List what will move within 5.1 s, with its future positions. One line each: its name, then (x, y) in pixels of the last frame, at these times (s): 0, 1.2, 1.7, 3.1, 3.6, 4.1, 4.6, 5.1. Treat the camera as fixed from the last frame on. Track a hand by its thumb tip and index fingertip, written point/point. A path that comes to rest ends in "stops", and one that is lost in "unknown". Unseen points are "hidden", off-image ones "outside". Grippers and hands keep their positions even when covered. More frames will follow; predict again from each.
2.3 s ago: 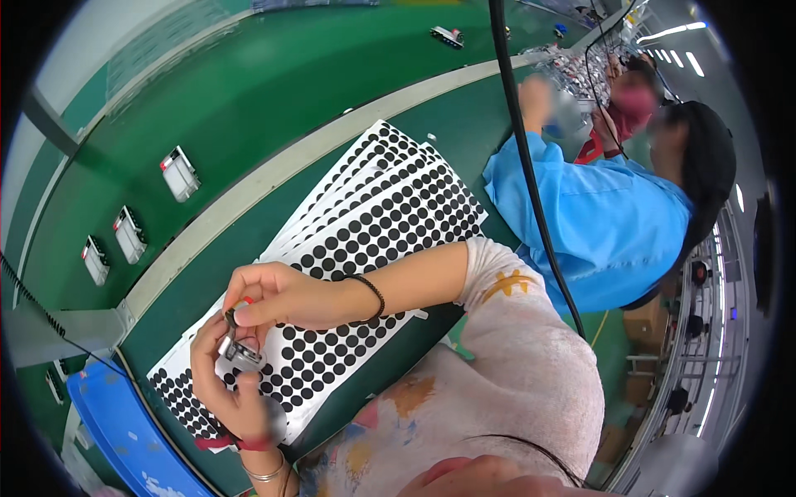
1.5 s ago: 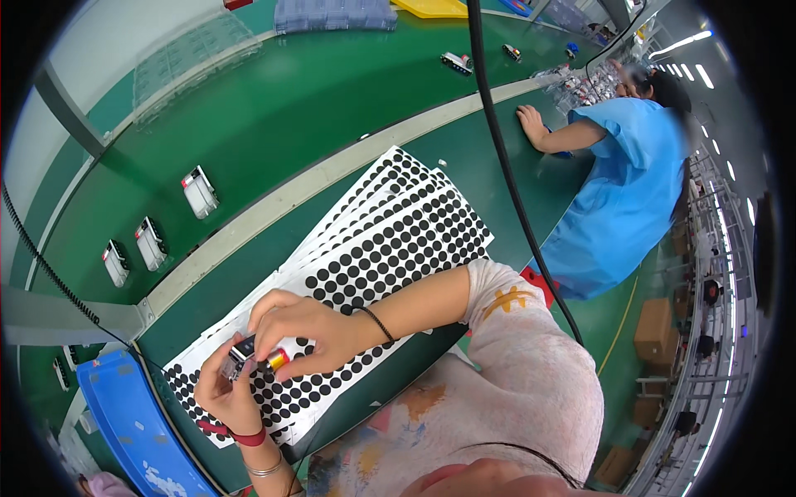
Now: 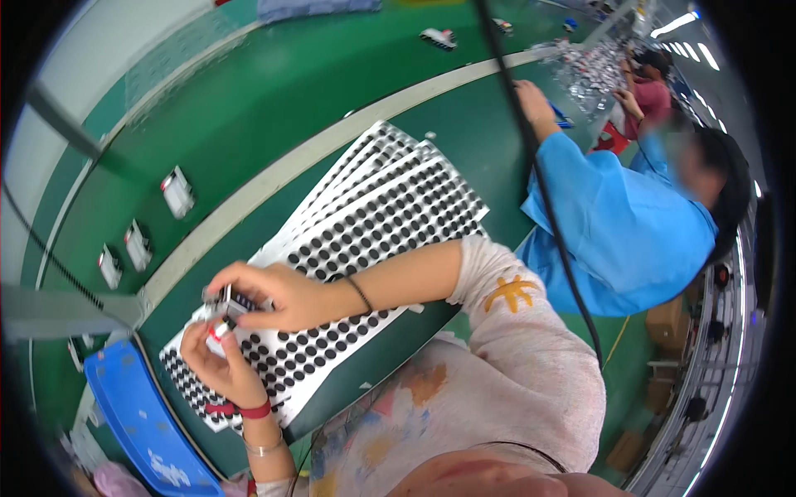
small clear-cased electronic device with red-tipped battery: (226, 313) (239, 312) (242, 314) (258, 307) (256, 308) (257, 297) (255, 301) (247, 290)
left hand: (222, 331)/(205, 320) (237, 320)/(224, 320) (240, 317)/(215, 296) (265, 338)/(254, 326) (265, 334)/(258, 326) (189, 351)/(174, 339) (137, 408)/(133, 406) (208, 304)/(200, 298)
right hand: (246, 321)/(217, 290) (254, 328)/(224, 287) (255, 328)/(225, 291) (253, 303)/(240, 289) (256, 315)/(238, 294) (253, 290)/(240, 273) (249, 293)/(233, 275) (248, 314)/(234, 283)

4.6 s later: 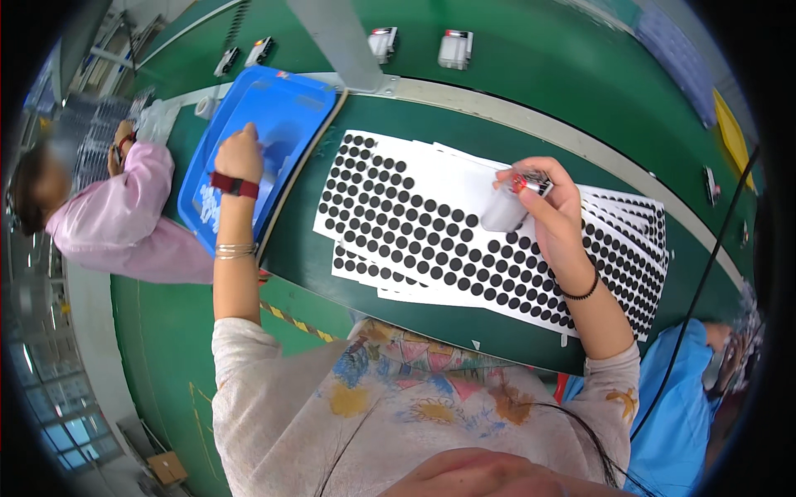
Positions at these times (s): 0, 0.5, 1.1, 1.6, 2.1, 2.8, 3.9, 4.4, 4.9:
small clear-cased electronic device with red-tipped battery: (514, 201) (545, 189) (540, 190) (528, 201) (534, 195) (549, 224) stops
small translucent white plastic cap: hidden (498, 159) (483, 175) (505, 186) hidden hidden hidden hidden hidden
left hand: (256, 142)/(254, 137) (495, 158)/(495, 147) (474, 173)/(480, 157) (495, 194)/(500, 171) (501, 204)/(508, 173) (507, 243)/(514, 200) (509, 216)/(504, 201) (514, 217)/(514, 205) (514, 220)/(512, 205)
right hand: (520, 192)/(520, 166) (500, 202)/(519, 172) (498, 207)/(517, 174) (489, 218)/(509, 185) (493, 211)/(510, 180) (555, 202)/(501, 199) (551, 191)/(504, 211) stops

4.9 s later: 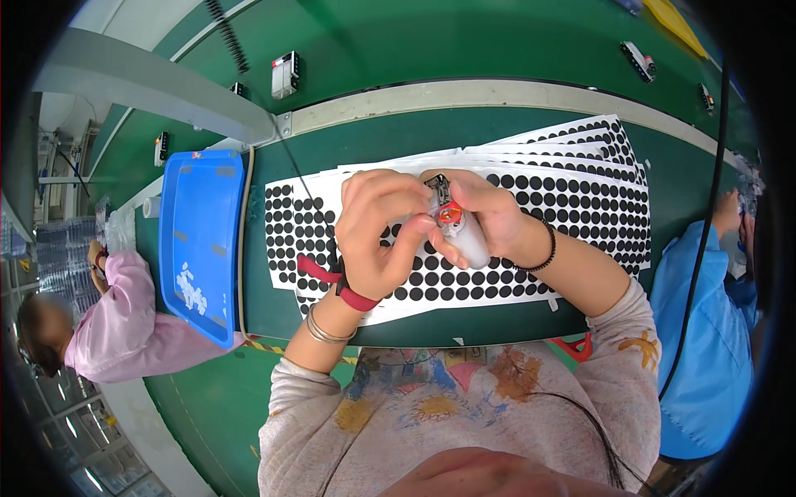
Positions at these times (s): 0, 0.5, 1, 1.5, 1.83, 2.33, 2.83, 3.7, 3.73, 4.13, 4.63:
small clear-cased electronic device with red-tipped battery: (456, 224) (454, 233) (453, 34) (437, 49) stops
small clear-cased electronic device with red-tipped battery: (638, 61) (638, 61) (638, 61) (625, 56) (598, 50) (475, 245) (434, 242) (431, 235) (427, 226) (396, 202) (416, 236)
left hand: (431, 217)/(421, 205) (431, 222)/(423, 205) (485, 261)/(501, 208) (485, 262)/(500, 237) (473, 236)/(507, 210) (474, 226)/(480, 212) (441, 213)/(436, 207) (451, 201)/(417, 156) (453, 204)/(418, 158) (422, 192)/(415, 161) (430, 218)/(440, 193)
right hand: (455, 171)/(423, 209) (457, 177)/(426, 210) (455, 27)/(468, 23) (640, 61)/(641, 55) (600, 35)/(610, 40) (564, 161)/(524, 194) (465, 156)/(460, 190) (469, 152)/(458, 178) (473, 144)/(459, 171) (453, 217)/(447, 178) (430, 249)/(415, 161)

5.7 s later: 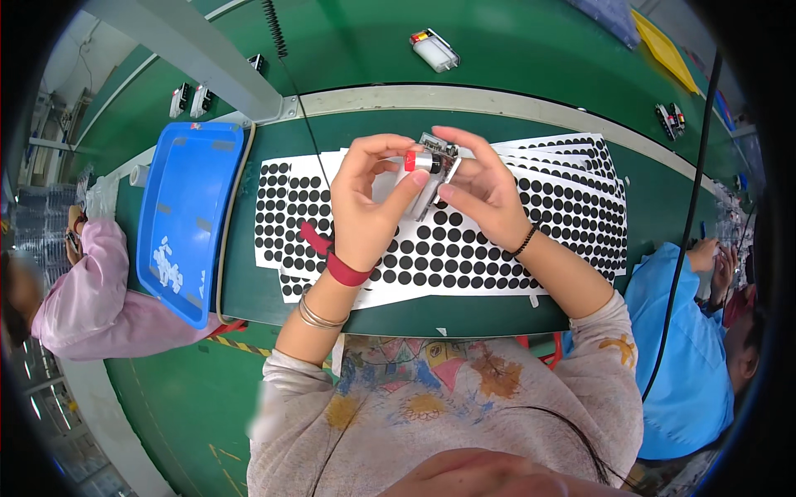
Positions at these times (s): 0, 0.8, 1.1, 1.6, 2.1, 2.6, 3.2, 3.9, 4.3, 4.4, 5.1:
small clear-cased electronic device with red-tipped battery: (430, 171) (438, 177) (438, 186) (508, 50) (499, 41) stops
small clear-cased electronic device with red-tipped battery: (667, 122) (667, 122) (667, 122) (667, 122) (653, 108) (494, 34) (438, 223) (435, 231) (416, 242) (420, 223) (373, 190)
left hand: (424, 175)/(417, 151) (427, 175)/(424, 138) (443, 186)/(444, 154) (466, 239)/(481, 190) (464, 227)/(478, 196) (462, 201)/(479, 190) (417, 175)/(411, 166) (430, 203)/(415, 195) (405, 202)/(383, 151) (410, 200)/(386, 146) (383, 191)/(373, 145)
right hand: (442, 189)/(439, 131) (443, 186)/(441, 151) (452, 191)/(447, 162) (527, 39)/(526, 38) (660, 116)/(658, 110) (561, 28)/(550, 26) (469, 150)/(438, 179) (433, 161)/(428, 178) (397, 195)/(405, 191) (405, 171)/(408, 170) (414, 168)/(413, 158)

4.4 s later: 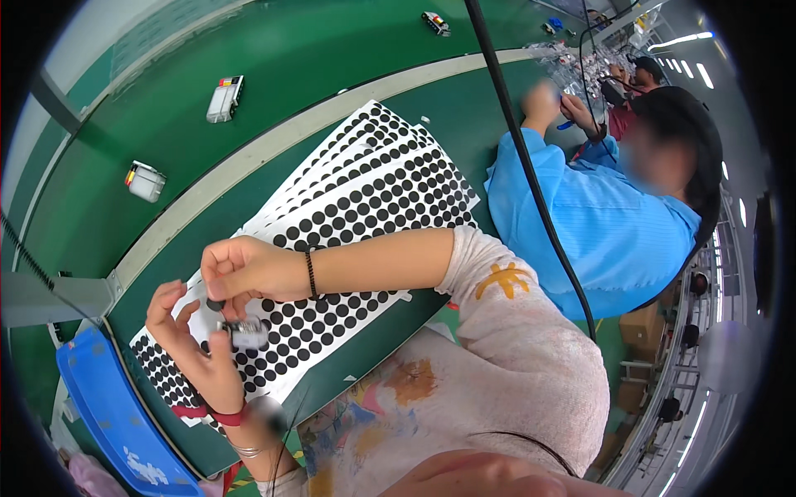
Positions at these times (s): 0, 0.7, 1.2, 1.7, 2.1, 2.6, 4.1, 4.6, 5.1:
small clear-cased electronic device with red-tipped battery: (244, 332) (192, 317) (208, 330) (213, 318) (211, 279) (211, 289) (193, 298) (217, 287) (221, 273)
left hand: (222, 322)/(179, 288) (207, 320)/(173, 293) (207, 340)/(185, 309) (201, 328)/(177, 287) (225, 320)/(182, 308) (193, 310)/(178, 300) (210, 299)/(185, 281) (228, 306)/(219, 296) (275, 318)/(261, 315)
right hand: (207, 295)/(212, 288) (210, 289)/(207, 277) (237, 325)/(191, 305) (234, 330)/(167, 281) (228, 303)/(187, 265) (220, 304)/(194, 272) (227, 309)/(192, 269) (221, 244)/(204, 240) (219, 236)/(209, 227)

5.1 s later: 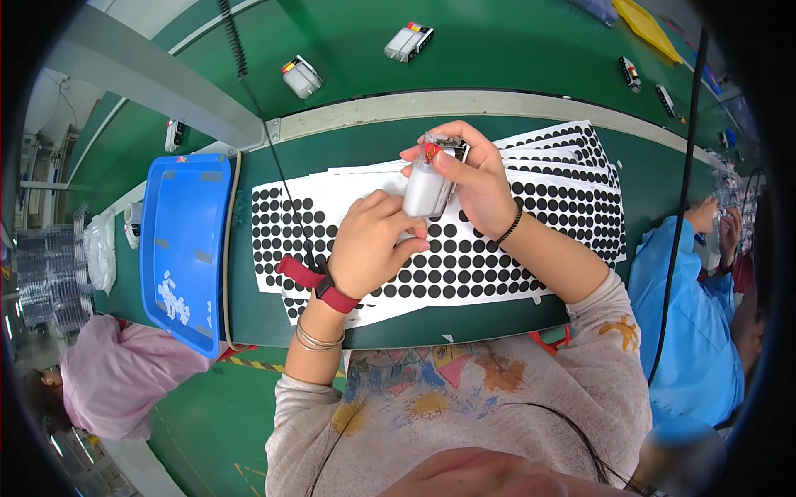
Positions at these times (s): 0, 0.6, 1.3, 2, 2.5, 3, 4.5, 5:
small clear-cased electronic device with red-tipped battery: (432, 178) (472, 41) stops
small clear-cased electronic device with red-tipped battery: (629, 73) (629, 73) (593, 46) (418, 270) (424, 254) (424, 252) (378, 210) (386, 194)
left hand: (425, 246)/(416, 236) (420, 246)/(415, 240) (420, 259)/(415, 246) (399, 211)/(396, 205) (415, 225)/(405, 218) (411, 226)/(401, 175) (346, 192)/(337, 170) (348, 197)/(322, 173)
right hand: (437, 147)/(427, 134) (512, 31)/(528, 18) (602, 43)/(597, 31) (449, 245)/(424, 223) (429, 204)/(408, 216) (409, 215)/(394, 224) (378, 237)/(370, 183) (378, 228)/(389, 167)

